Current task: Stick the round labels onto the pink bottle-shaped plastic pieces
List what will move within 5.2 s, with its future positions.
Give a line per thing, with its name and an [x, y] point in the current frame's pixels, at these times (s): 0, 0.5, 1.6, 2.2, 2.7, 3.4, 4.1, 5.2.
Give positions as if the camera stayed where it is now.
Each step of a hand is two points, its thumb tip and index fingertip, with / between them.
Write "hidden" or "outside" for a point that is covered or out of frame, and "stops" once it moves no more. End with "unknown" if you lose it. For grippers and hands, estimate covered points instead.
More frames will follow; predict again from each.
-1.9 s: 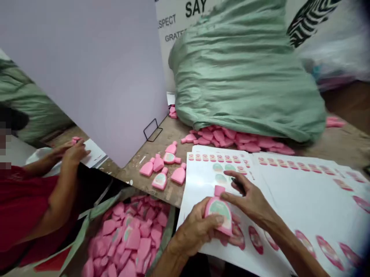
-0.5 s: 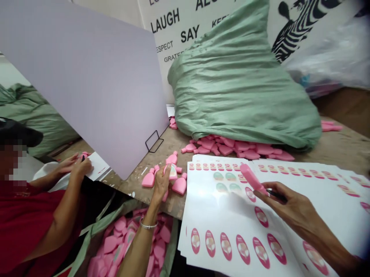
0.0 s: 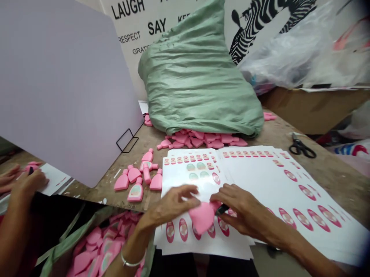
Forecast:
pink plastic bottle piece: [203, 216] [194, 184] [196, 183] [195, 183] [193, 185] [189, 183] [152, 183] [149, 174]
black tweezers: [223, 209] [215, 170] [212, 178] [218, 183] [213, 187] [209, 184] [205, 149] [208, 186]
round green label: hidden hidden hidden [200, 183] [195, 186] [191, 185] [155, 185] [149, 174]
left hand: [193, 197]/[194, 188] [202, 178]/[199, 178] [201, 176]/[200, 177] [184, 171]/[198, 174] [180, 172]/[196, 173] [197, 189]/[193, 177] [159, 182]/[149, 172] [185, 184]/[186, 187]
right hand: [220, 209]/[211, 203] [213, 170]/[214, 171] [210, 178]/[213, 179] [208, 180]/[205, 177] [200, 184]/[200, 182] [198, 182]/[198, 181] [197, 152]/[200, 150] [208, 184]/[208, 184]

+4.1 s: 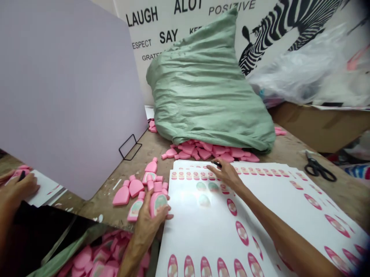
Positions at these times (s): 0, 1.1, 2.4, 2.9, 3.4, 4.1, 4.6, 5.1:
pink plastic bottle piece: [158, 202] [154, 188] stops
pink plastic bottle piece: hidden [192, 216] [194, 205] [197, 208] [198, 209] [139, 190] [114, 213] [114, 213]
black tweezers: [217, 164] [224, 211] [230, 195] [222, 212] [221, 211] [222, 201] [222, 195] [225, 182]
round green label: [160, 203] [153, 187] stops
round green label: [204, 201] [204, 201] [212, 194] [200, 214] [199, 213] hidden hidden hidden
left hand: [168, 203]/[156, 188] [200, 210]/[199, 211] [192, 196]/[199, 198] [185, 197]/[203, 199] [204, 211]/[205, 203] [149, 191]/[139, 177] [210, 189]/[208, 191] [211, 184]/[209, 187]
right hand: [208, 166]/[211, 164] [224, 209]/[223, 207] [219, 195]/[220, 195] [209, 209]/[204, 206] [208, 207]/[206, 204] [213, 156]/[212, 150] [213, 196]/[211, 188] [223, 183]/[222, 183]

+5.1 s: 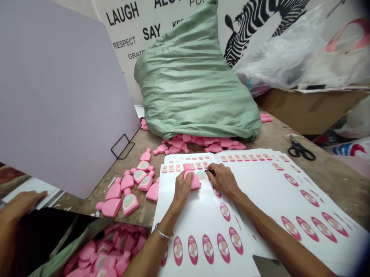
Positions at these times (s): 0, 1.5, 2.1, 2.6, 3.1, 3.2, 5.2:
pink plastic bottle piece: [192, 178] [194, 178] [192, 177] [193, 178] [193, 184] [193, 184] [144, 168]
black tweezers: [210, 171] [209, 171] [212, 168] [219, 167] [212, 186] [211, 185] [221, 151]
round green label: [201, 175] [201, 175] [201, 175] [205, 167] [195, 187] [194, 187] [144, 166]
left hand: [194, 173]/[194, 176] [197, 172]/[195, 175] [191, 167]/[193, 173] [191, 167]/[193, 174] [180, 172]/[197, 180] [180, 173]/[197, 180] [151, 172]/[143, 163]
right hand: [209, 171]/[208, 171] [205, 172]/[208, 173] [207, 170]/[210, 169] [207, 169]/[211, 172] [199, 186]/[197, 183] [198, 188]/[198, 185] [214, 152]/[221, 150]

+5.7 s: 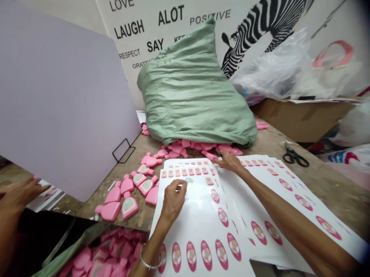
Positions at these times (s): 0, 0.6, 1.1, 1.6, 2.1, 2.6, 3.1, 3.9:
pink plastic bottle piece: [210, 156] [188, 180] [182, 187] [182, 188] [178, 189] [178, 191] [177, 189] [100, 188]
black tweezers: [214, 168] [205, 191] [198, 178] [197, 181] [200, 185] [197, 188] [196, 187] [162, 178]
round green label: [188, 181] hidden hidden [187, 181] [181, 187] [177, 192] [175, 190] hidden
left hand: [187, 185]/[189, 187] [188, 177]/[191, 178] [185, 183]/[183, 186] [184, 182]/[183, 182] [168, 179]/[184, 183] [166, 180]/[185, 186] [184, 192]/[184, 186] [108, 189]/[110, 184]
right hand: [214, 160]/[216, 156] [201, 178]/[204, 189] [196, 178]/[197, 180] [193, 182]/[197, 183] [190, 184]/[190, 182] [186, 189]/[185, 188] [186, 188]/[187, 181] [162, 189]/[160, 173]

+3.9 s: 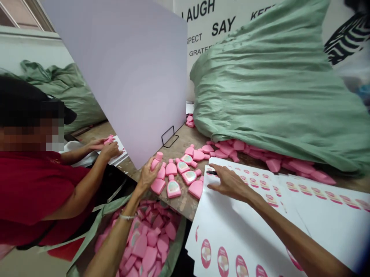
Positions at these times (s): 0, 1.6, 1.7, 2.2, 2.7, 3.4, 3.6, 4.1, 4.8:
pink plastic bottle piece: hidden hidden hidden hidden hidden [228, 189] [219, 203] [214, 206] [228, 215]
pink plastic bottle piece: [190, 151] [192, 146] [190, 146] [168, 173] hidden hidden hidden hidden hidden
pink plastic bottle piece: [199, 155] [196, 154] [199, 151] [183, 180] hidden hidden hidden hidden hidden
black tweezers: [212, 172] [204, 154] [211, 153] hidden hidden [260, 210] [317, 240] [347, 247] outside
white label sheet: [240, 223] [240, 223] [240, 223] [240, 223] [240, 223] [240, 223] [240, 223] [258, 228] outside
left hand: [163, 164]/[163, 161] [192, 148]/[194, 144] [192, 146]/[194, 146] [159, 165]/[165, 170] [164, 187]/[166, 186] [234, 184]/[232, 183] [228, 198]/[222, 196] [225, 204]/[216, 201] [240, 215]/[230, 213]
right hand: [212, 184]/[209, 166] [204, 157]/[204, 154] [204, 154]/[207, 156] [191, 180]/[201, 189] [219, 157]/[222, 153] [247, 206]/[248, 211] [296, 230]/[310, 233] [333, 237]/[329, 247] outside

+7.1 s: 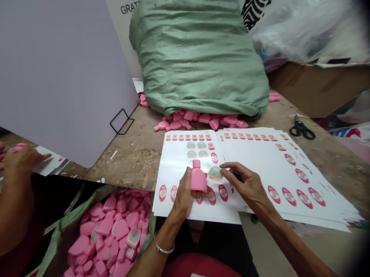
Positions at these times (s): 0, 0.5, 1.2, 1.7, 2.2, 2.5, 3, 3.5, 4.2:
pink plastic bottle piece: [198, 178] [196, 182] [200, 187] [145, 159] [138, 156] stops
pink plastic bottle piece: hidden hidden hidden hidden [191, 158] [182, 175] [184, 180] [182, 179] [188, 180]
black tweezers: [234, 174] [220, 179] [211, 173] [209, 172] [207, 171] [211, 173] [206, 174] [218, 169] [210, 178]
round green label: [215, 175] [200, 183] [202, 190] [147, 163] [143, 159] [141, 157] stops
round green label: hidden hidden hidden [204, 164] [204, 164] [204, 164] [204, 164] [202, 172] [191, 182]
left hand: [189, 168]/[203, 172] [186, 168]/[204, 171] [211, 194]/[210, 182] [147, 158]/[143, 161] [195, 156]/[199, 152] [184, 169]/[187, 171] [187, 175]/[189, 175] [174, 171]/[186, 173] [173, 169]/[193, 173]
right hand: [222, 170]/[221, 169] [207, 178]/[206, 176] [198, 185]/[199, 167] [207, 121]/[217, 119] [204, 161]/[207, 175] [208, 170]/[208, 170] [201, 173]/[204, 176] [205, 170]/[209, 174] [196, 177]/[194, 176]

